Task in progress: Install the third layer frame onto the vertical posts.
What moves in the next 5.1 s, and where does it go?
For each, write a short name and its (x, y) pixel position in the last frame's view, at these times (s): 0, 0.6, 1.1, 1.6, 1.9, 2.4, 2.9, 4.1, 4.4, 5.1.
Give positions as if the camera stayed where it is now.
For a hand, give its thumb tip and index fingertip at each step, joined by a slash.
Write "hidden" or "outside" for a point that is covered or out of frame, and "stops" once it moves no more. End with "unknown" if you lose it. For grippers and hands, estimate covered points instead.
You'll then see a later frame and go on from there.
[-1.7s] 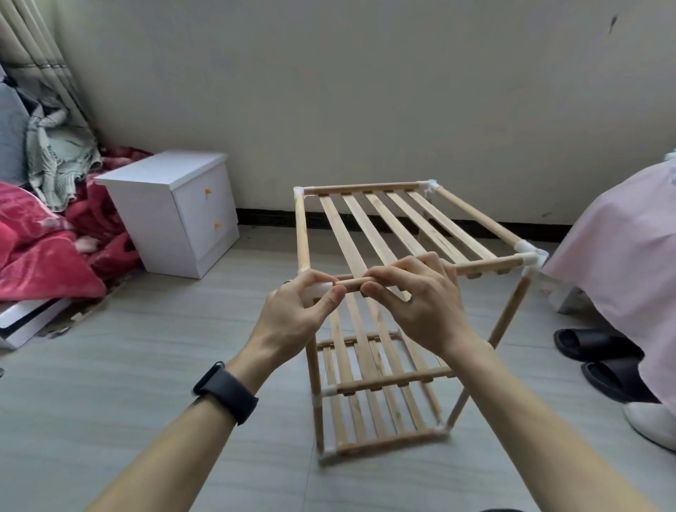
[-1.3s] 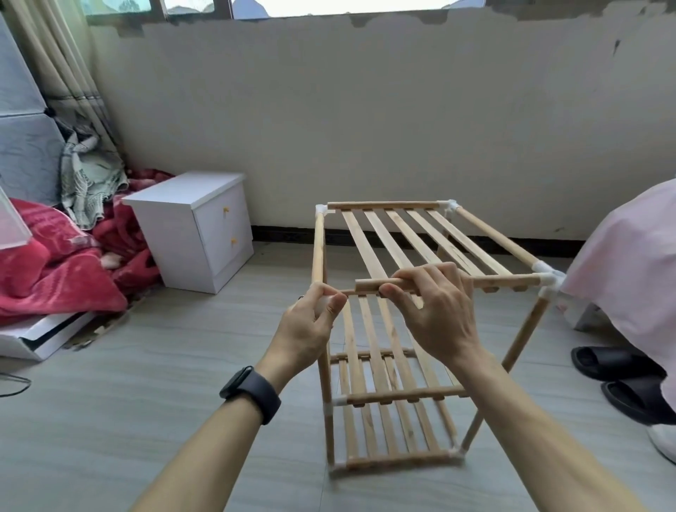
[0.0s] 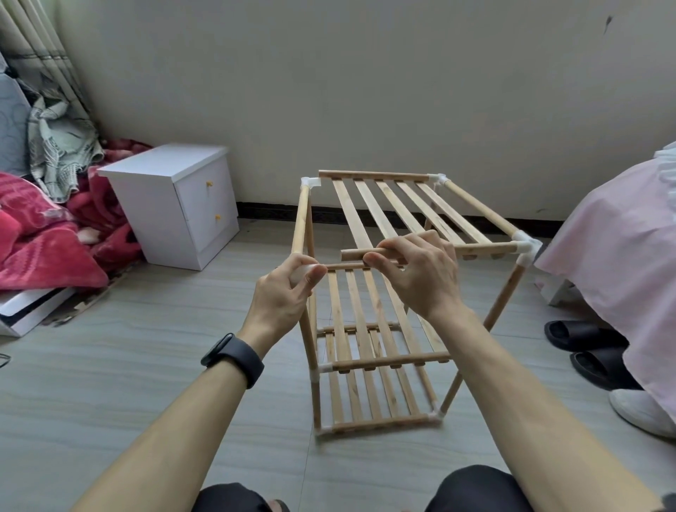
wooden slatted three-tier rack: (389, 296) (388, 297) (384, 296) (387, 294) (387, 293) (387, 294) (387, 294) (374, 291) (372, 296) (383, 298)
left hand: (325, 267)/(320, 270) (320, 262)/(313, 266) (330, 265)/(329, 264) (330, 272)/(331, 262) (331, 270)/(329, 258) (333, 268)/(335, 255) (301, 258)/(320, 246) (333, 266)/(347, 250) (360, 309)/(385, 268) (367, 266)/(373, 236)
right hand: (371, 255)/(380, 251) (371, 259)/(382, 255) (360, 262)/(371, 259) (358, 262)/(366, 258) (354, 263)/(367, 263) (339, 271)/(365, 260) (321, 270)/(344, 269) (353, 268)/(361, 269) (418, 254)/(400, 251) (450, 287)/(440, 258)

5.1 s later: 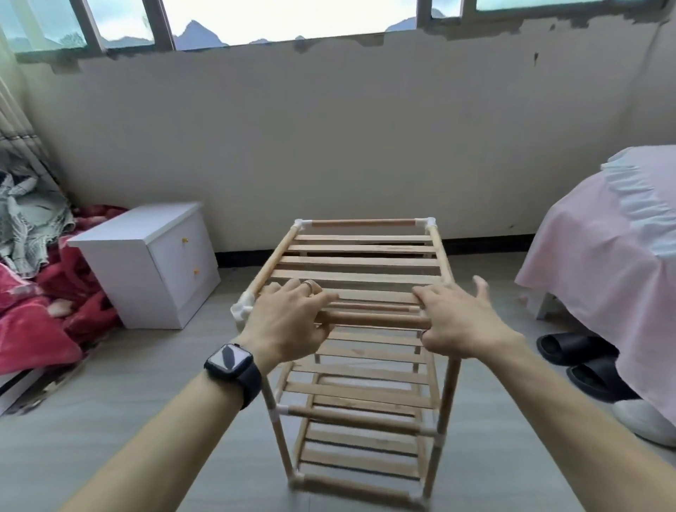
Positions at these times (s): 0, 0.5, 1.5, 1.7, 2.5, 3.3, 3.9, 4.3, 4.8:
wooden slatted three-tier rack: (359, 348) (359, 347) (359, 345) (356, 343) (331, 358) (329, 360) (316, 356) (304, 366) (310, 354)
left hand: (338, 317)/(342, 285) (296, 328)/(298, 290) (298, 316)/(297, 296) (296, 315)/(294, 299) (318, 313)/(329, 304) (235, 324)/(237, 320) (211, 301)/(203, 288) (325, 318)/(318, 304) (250, 307)/(285, 304)
right hand: (424, 327)/(412, 297) (422, 323)/(413, 283) (409, 319)/(413, 296) (412, 308)/(416, 296) (353, 372)/(344, 320) (401, 257)/(401, 267) (390, 305)/(386, 295) (351, 309)/(344, 324) (349, 300)/(357, 288)

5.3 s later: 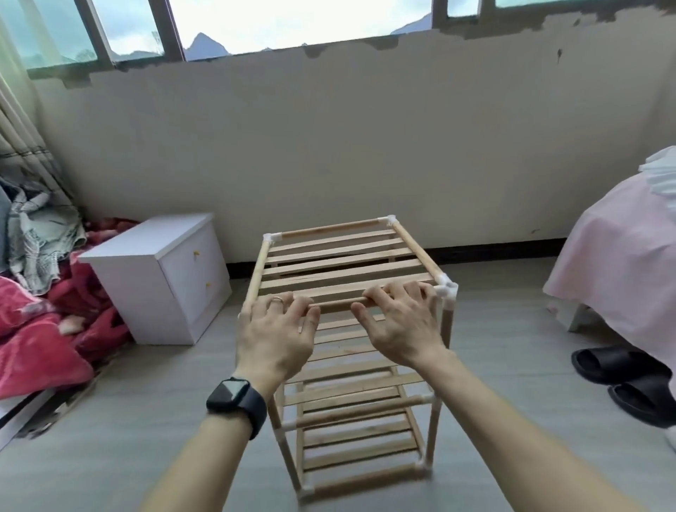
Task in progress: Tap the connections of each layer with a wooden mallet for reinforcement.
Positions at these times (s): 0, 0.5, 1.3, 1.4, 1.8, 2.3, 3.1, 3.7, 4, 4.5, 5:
wooden slatted three-tier rack: (351, 343) (425, 389) (425, 389) (425, 389) (425, 389) (425, 389) (336, 355) stops
small wooden mallet: hidden outside outside outside (623, 400) (527, 383) (506, 301) (530, 241) (509, 289) (536, 232) (506, 325)
left hand: (315, 308)/(313, 306) (409, 412)/(446, 380) outside outside (546, 343)/(545, 362) (422, 288)/(420, 309) (365, 315)/(352, 286) (352, 320)/(357, 292) (345, 317)/(355, 290) stops
right hand: (356, 306)/(362, 302) (477, 454)/(489, 419) outside outside (552, 401)/(532, 401) (458, 369)/(440, 367) (527, 312)/(541, 333) (561, 271)/(568, 309) (536, 296)/(558, 330) (558, 273)/(563, 299) (531, 325)/(558, 350)

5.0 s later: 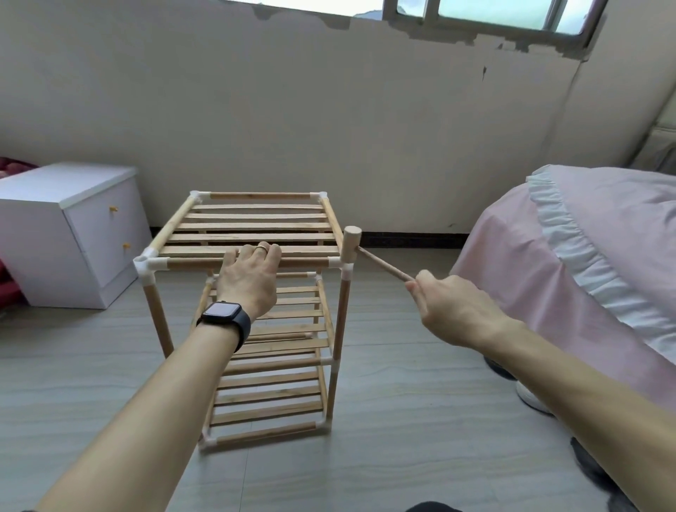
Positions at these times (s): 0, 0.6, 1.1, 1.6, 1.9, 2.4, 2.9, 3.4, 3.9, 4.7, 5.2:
wooden slatted three-tier rack: (257, 312) (269, 318) (274, 315) (266, 313) (265, 315) (264, 315) (262, 315) (259, 316) (243, 324) (247, 317) (246, 307)
small wooden mallet: (377, 260) (382, 224) (247, 271) (211, 276) (206, 270) (201, 243) (203, 282) (203, 224) (207, 292) (186, 227) (159, 228)
left hand: (264, 273)/(276, 251) (292, 273)/(287, 252) (204, 295)/(177, 279) (187, 309)/(191, 313) (188, 310)/(191, 312) (188, 311)/(191, 312) (189, 311)/(192, 313) (188, 310)/(191, 311) (148, 273)/(162, 264) (192, 310)/(197, 311) (188, 310)/(196, 309)
right hand: (411, 278)/(427, 298) (412, 257)/(419, 282) (295, 296)/(292, 319) (264, 293)/(271, 314) (255, 287)/(266, 308) (259, 268)/(263, 294) (251, 293)/(266, 319) (261, 267)/(265, 291) (254, 298)/(264, 331) (190, 127)/(184, 161) (132, 140)/(132, 175)

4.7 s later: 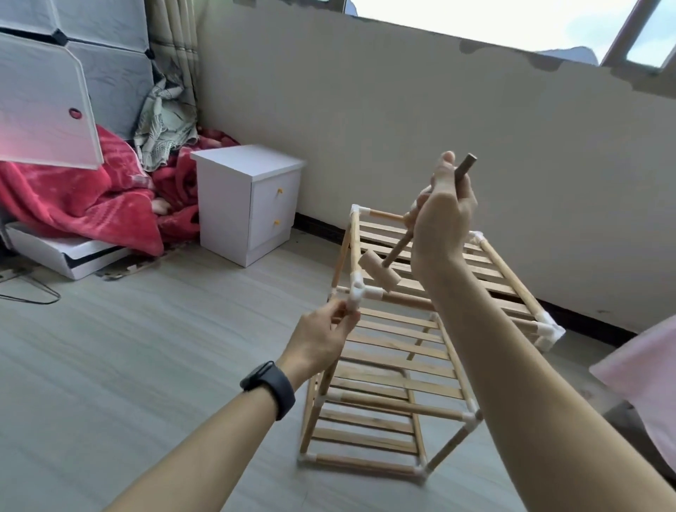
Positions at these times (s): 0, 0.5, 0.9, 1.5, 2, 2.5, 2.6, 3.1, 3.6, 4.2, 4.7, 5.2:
wooden slatted three-tier rack: (404, 338) (403, 326) (401, 329) (410, 342) (419, 347) (420, 348) (419, 349) (431, 375) (451, 370) (463, 376) (450, 377) (450, 379)
small wooden mallet: (404, 242) (377, 235) (387, 218) (417, 278) (403, 293) (392, 280) (409, 256) (502, 315) (570, 286) (465, 342) (492, 293) (454, 341)
left hand: (360, 311)/(357, 312) (354, 309)/(354, 309) (352, 310)/(353, 310) (352, 308)/(355, 311) (352, 307)/(352, 313) (354, 309)/(353, 314) (358, 311)/(354, 312) (391, 281)/(383, 270) (409, 309)/(390, 302) (416, 345)/(407, 340) (408, 354)/(399, 348) (407, 352)/(401, 348)
right hand: (446, 156)/(431, 186) (387, 155)/(381, 185) (412, 135)/(400, 165) (474, 265)/(451, 275) (435, 323)/(425, 318) (427, 303)/(425, 320) (442, 288)/(435, 305) (532, 359)/(510, 381) (590, 326)/(572, 332) (506, 387)/(497, 413) (537, 344)/(523, 363) (498, 379)/(494, 401)

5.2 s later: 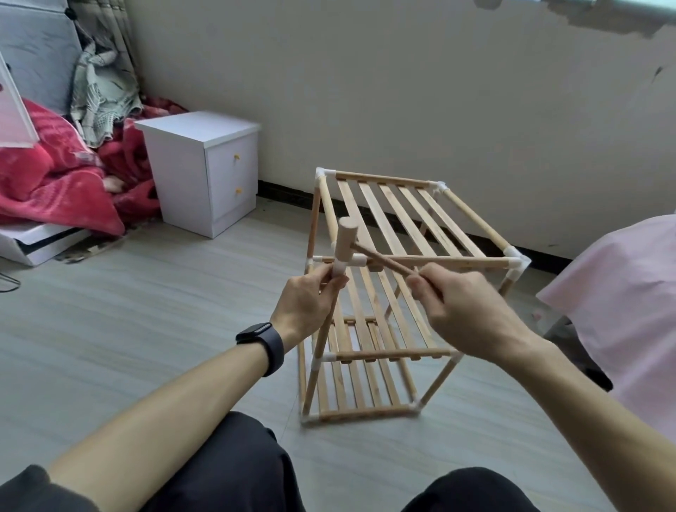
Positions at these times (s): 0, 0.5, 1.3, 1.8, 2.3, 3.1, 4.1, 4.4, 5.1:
wooden slatted three-tier rack: (382, 293) (387, 293) (391, 296) (379, 298) (388, 293) (390, 292) (385, 293) (386, 292) (402, 302)
small wooden mallet: (373, 254) (396, 231) (490, 243) (487, 252) (500, 239) (369, 241) (393, 194) (402, 186) (485, 200)
left hand: (344, 276)/(342, 275) (352, 272)/(349, 272) (413, 277)/(402, 262) (405, 269)/(393, 259) (420, 254)/(426, 235) (346, 266)/(347, 267) (343, 269)/(344, 263) (343, 270)/(344, 263) (399, 284)/(398, 262)
right hand: (409, 280)/(408, 298) (431, 260)/(430, 244) (521, 152)/(515, 190) (511, 186)/(493, 220) (500, 254)/(486, 244) (398, 261)/(393, 272) (421, 231)/(414, 253) (430, 227)/(421, 246) (488, 201)/(487, 191)

